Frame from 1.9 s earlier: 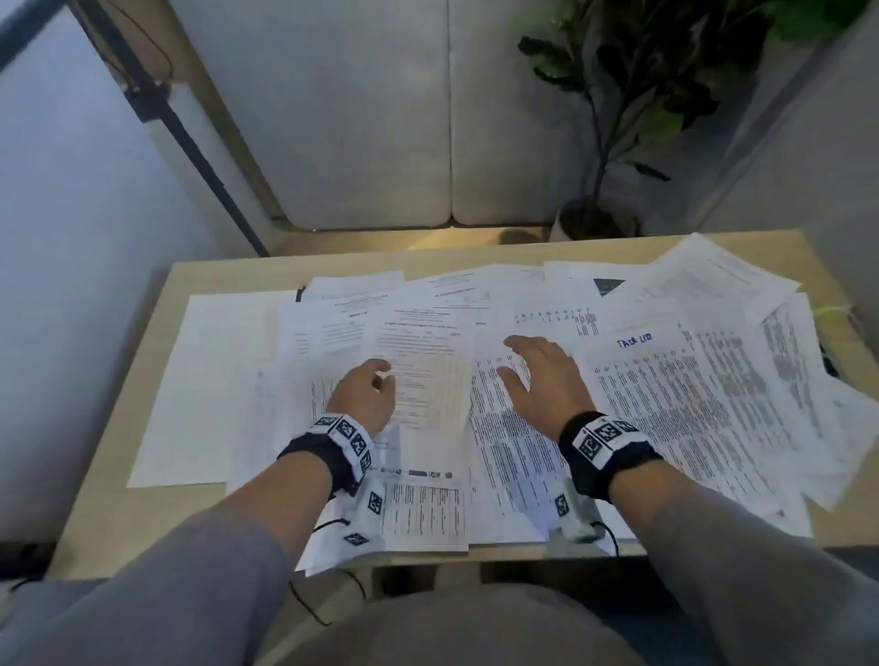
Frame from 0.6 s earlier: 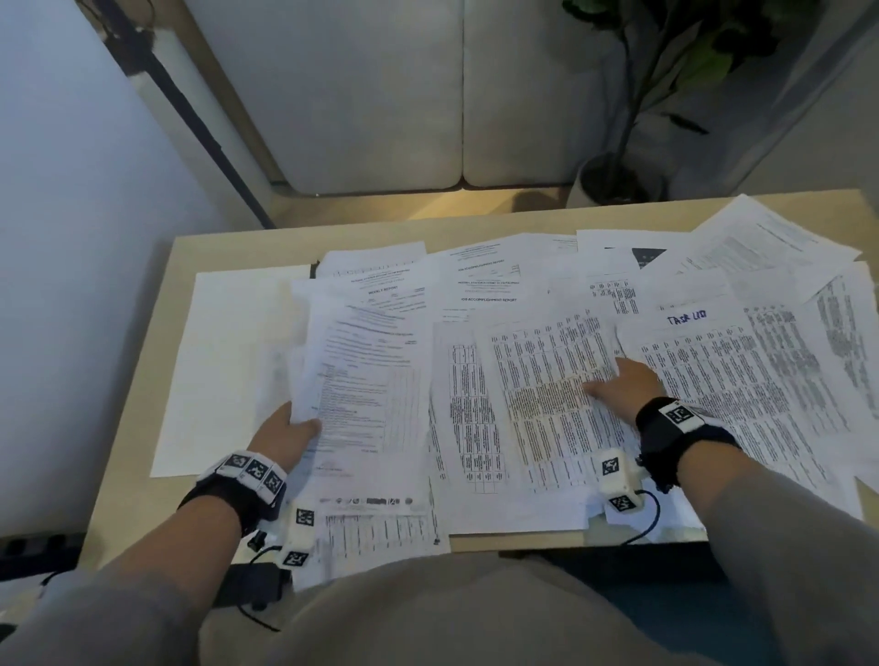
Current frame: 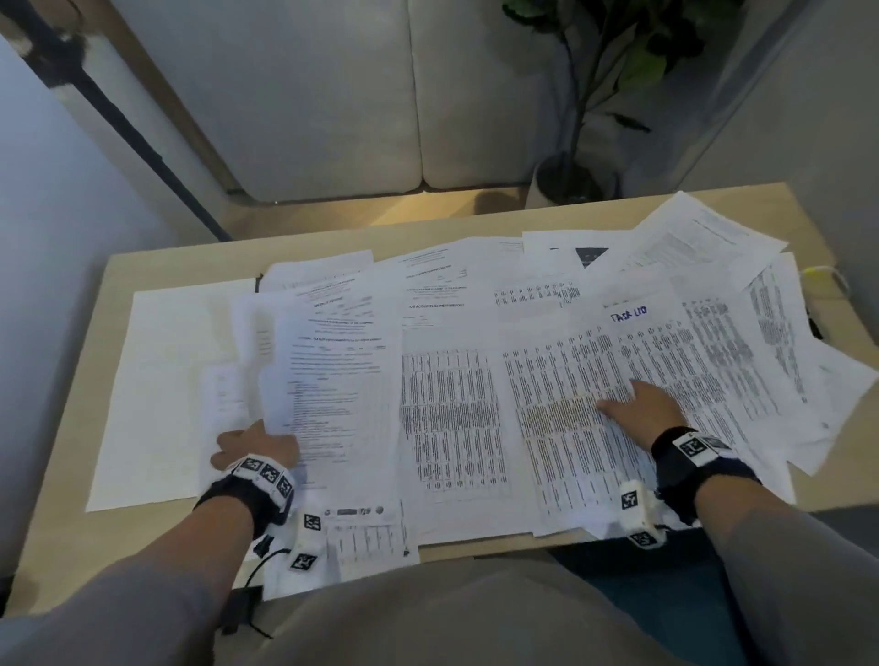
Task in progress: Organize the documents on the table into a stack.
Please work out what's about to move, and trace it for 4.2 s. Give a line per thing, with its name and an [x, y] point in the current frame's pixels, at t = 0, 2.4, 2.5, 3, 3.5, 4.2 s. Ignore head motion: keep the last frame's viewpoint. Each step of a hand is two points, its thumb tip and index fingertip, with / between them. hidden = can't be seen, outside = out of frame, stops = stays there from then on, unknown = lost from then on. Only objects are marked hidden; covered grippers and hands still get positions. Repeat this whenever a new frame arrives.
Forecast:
bunch of printed text forms: [336, 398] hidden hidden [425, 383] [373, 365] [357, 383]
bunch of sheets printed with dense tables: [566, 412] hidden hidden [571, 399] [618, 363] [622, 370]

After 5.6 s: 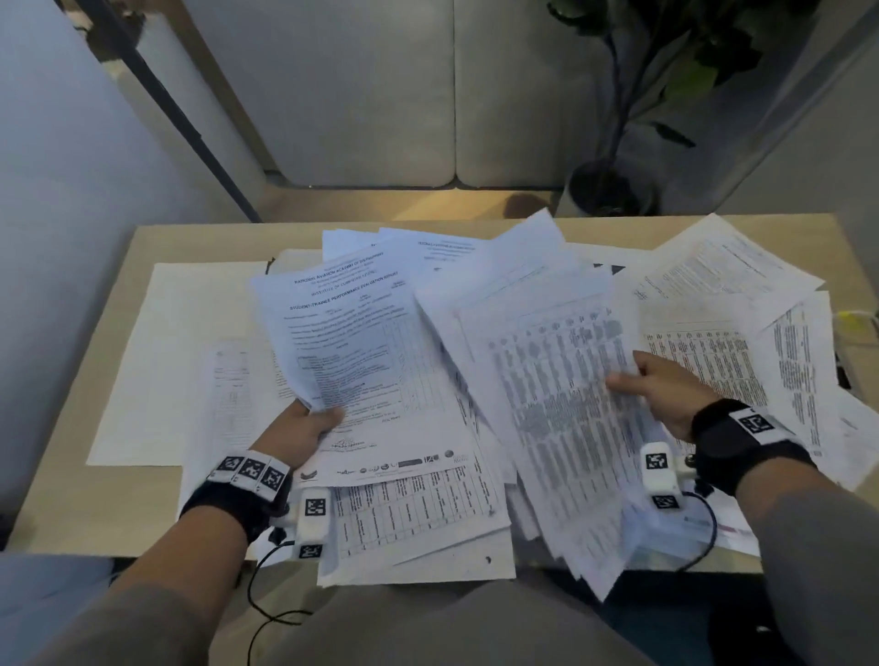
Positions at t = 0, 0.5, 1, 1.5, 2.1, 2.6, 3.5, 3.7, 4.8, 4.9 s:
bunch of printed text forms: [374, 368] [374, 362] [384, 344] hidden hidden hidden hidden hidden hidden hidden
bunch of sheets printed with dense tables: [556, 401] [629, 321] [495, 398] [481, 308] [478, 318] [463, 309] [469, 313] [471, 317] [482, 315] [481, 313]
left hand: [346, 404]/[338, 384] [354, 397]/[348, 385] [423, 406]/[423, 378] [396, 317]/[387, 297] [406, 326]/[388, 372] [415, 295]/[340, 258] [416, 293]/[367, 251] [397, 286]/[354, 241] [411, 301]/[407, 263] [414, 299]/[412, 273]
right hand: [605, 374]/[605, 365] [679, 303]/[671, 278] [531, 375]/[555, 346] [544, 303]/[547, 277] [535, 321]/[535, 289] [518, 299]/[537, 256] [536, 302]/[558, 247] [550, 284]/[589, 221] [553, 308]/[548, 261] [547, 316]/[535, 278]

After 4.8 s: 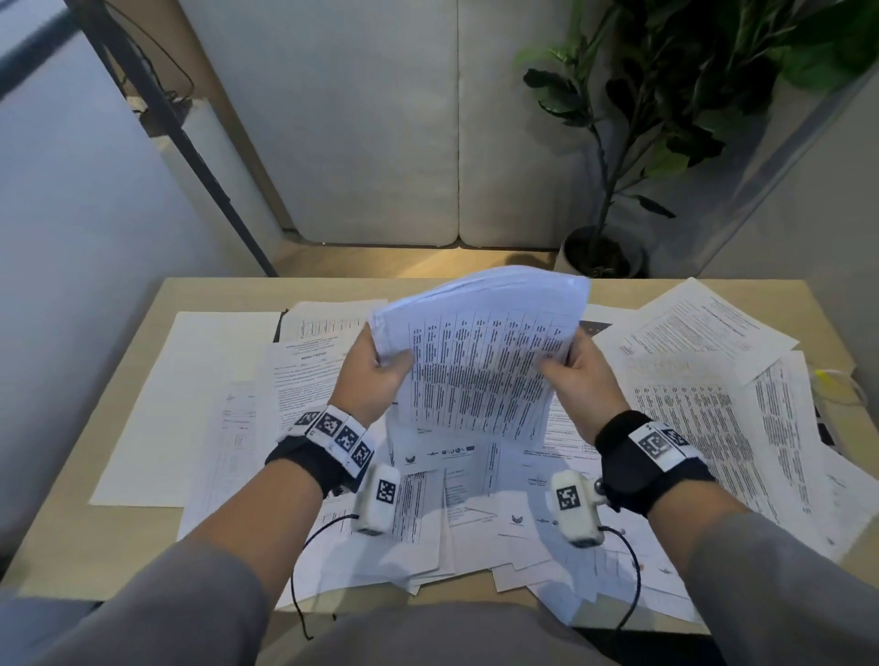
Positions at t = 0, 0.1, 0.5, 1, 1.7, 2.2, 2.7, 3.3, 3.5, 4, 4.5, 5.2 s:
bunch of sheets printed with dense tables: [475, 365] [475, 363] [477, 377] [479, 361] [486, 384] [493, 388] [423, 433] [458, 421] [453, 420] [415, 424] [396, 438] [389, 432]
bunch of forms with boxed table and logos: hidden hidden hidden hidden hidden hidden [561, 432] [571, 439] [604, 431] [681, 447] [708, 440] [733, 395]
sheet with colorful logo strip: hidden hidden hidden hidden hidden hidden hidden hidden hidden [698, 332] [725, 339] [724, 371]
left hand: [411, 351]/[408, 317] [413, 349]/[412, 326] [414, 375]/[407, 354] [428, 358]/[424, 333] [424, 391]/[408, 344] [439, 398]/[433, 361] [381, 433]/[387, 438] [403, 412]/[406, 417] [399, 411]/[403, 418] [380, 413]/[370, 410] [356, 431]/[349, 432] [355, 429]/[344, 424]
right hand: [539, 360]/[534, 318] [535, 367]/[522, 333] [534, 380]/[545, 331] [536, 384]/[526, 342] [532, 409]/[525, 380] [542, 398]/[544, 367] [579, 436]/[598, 433] [598, 449]/[633, 432] [648, 428]/[654, 425] [717, 449]/[750, 436] [774, 449]/[778, 440] [771, 387]/[769, 393]

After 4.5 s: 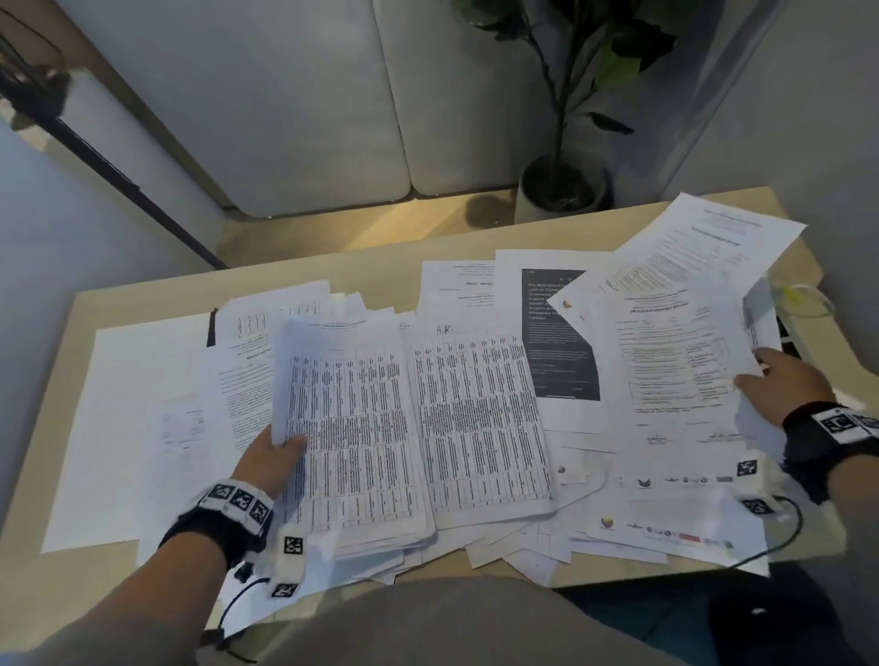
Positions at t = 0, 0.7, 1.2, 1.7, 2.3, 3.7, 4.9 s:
bunch of sheets printed with dense tables: [350, 431] [340, 427] [368, 454] [300, 424] [278, 431] [288, 377] [250, 362]
bunch of forms with boxed table and logos: [676, 378] [691, 337] [483, 426] [505, 405] [505, 373] [372, 443] [413, 413]
sheet with colorful logo strip: [687, 268] [687, 302] stops
left hand: [303, 434]/[298, 434] [300, 433]/[291, 426] [321, 462]/[319, 461] [262, 445]/[262, 452] [221, 443]/[228, 450] [248, 386]/[254, 370] [196, 363]/[199, 343]
right hand: [741, 379]/[746, 368] [729, 325]/[728, 331] [535, 411]/[544, 393] [553, 386]/[550, 387] [546, 371]/[543, 366] [408, 443]/[419, 424] [449, 419]/[456, 401]

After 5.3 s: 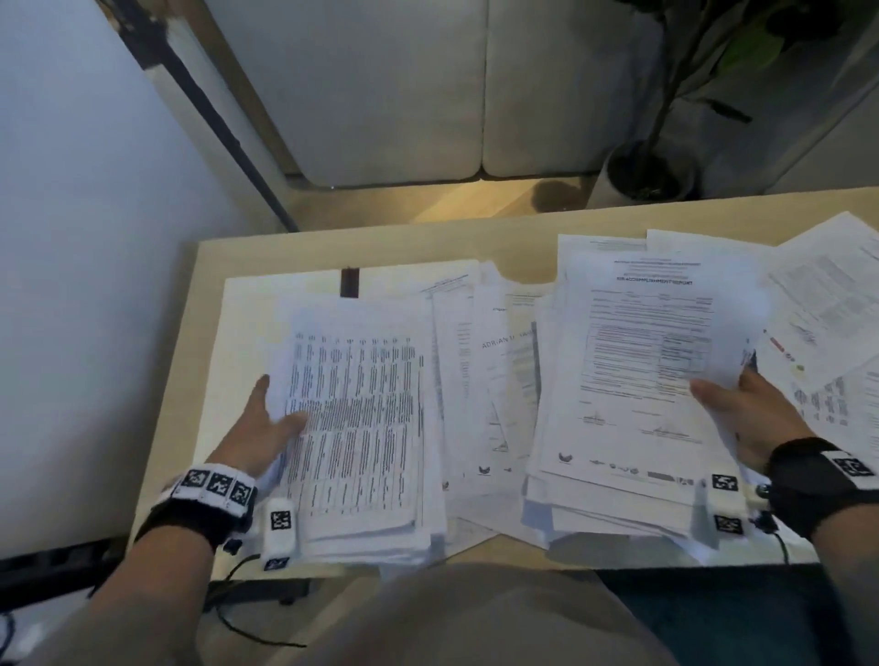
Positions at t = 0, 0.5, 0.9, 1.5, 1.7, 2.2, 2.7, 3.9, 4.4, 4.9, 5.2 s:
bunch of sheets printed with dense tables: [354, 416] [366, 446] [329, 453] [419, 405] [497, 407] hidden hidden hidden hidden hidden hidden
bunch of forms with boxed table and logos: [643, 364] [543, 415] [539, 419] [664, 322] [674, 366] [616, 378] [645, 347] [664, 260] [645, 328] [633, 322] [627, 340]
left hand: [310, 409]/[280, 376] [311, 447]/[312, 443] [273, 452]/[279, 429] [371, 407]/[374, 371] [456, 406]/[456, 373] [566, 350]/[549, 352] [562, 332]/[563, 328] [592, 305]/[628, 273] [529, 299]/[543, 281] [532, 310]/[543, 286] [549, 355]/[544, 307]
right hand: [686, 381]/[691, 357] [587, 415]/[595, 406] [588, 420]/[602, 404] [704, 336]/[714, 315] [724, 368]/[717, 343] [666, 379]/[657, 356] [713, 323]/[712, 298] [734, 286]/[730, 261] [702, 326]/[711, 294] [691, 338]/[693, 294] [695, 342]/[695, 304]

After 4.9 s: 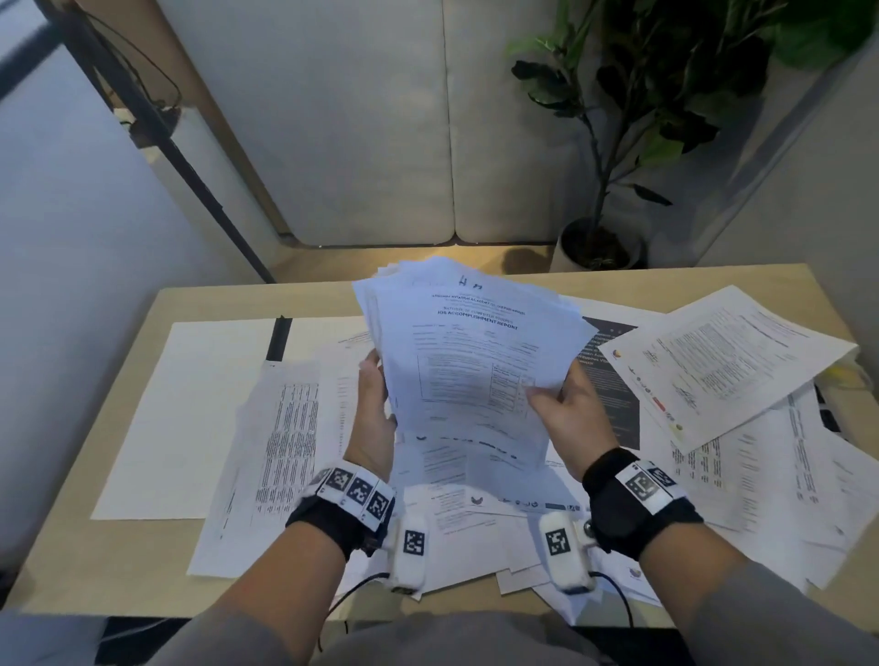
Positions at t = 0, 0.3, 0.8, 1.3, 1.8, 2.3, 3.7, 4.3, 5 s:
bunch of forms with boxed table and logos: [474, 373] [474, 390] [469, 379] [462, 385] [458, 388] [463, 392] [468, 395] [466, 384] [456, 397]
left hand: [377, 357]/[397, 338] [407, 400]/[405, 357] [410, 379]/[399, 380] [416, 377]/[374, 348] [404, 363]/[343, 305] [401, 330]/[416, 322] [408, 386]/[376, 369] [405, 400]/[400, 361] [394, 397]/[399, 418]
right hand: [530, 391]/[530, 351] [531, 394]/[532, 360] [534, 366]/[605, 289] [533, 362]/[547, 295] [536, 366]/[532, 312] [535, 373]/[526, 322] [528, 399]/[539, 346] [529, 397]/[526, 351] [524, 396]/[513, 368]

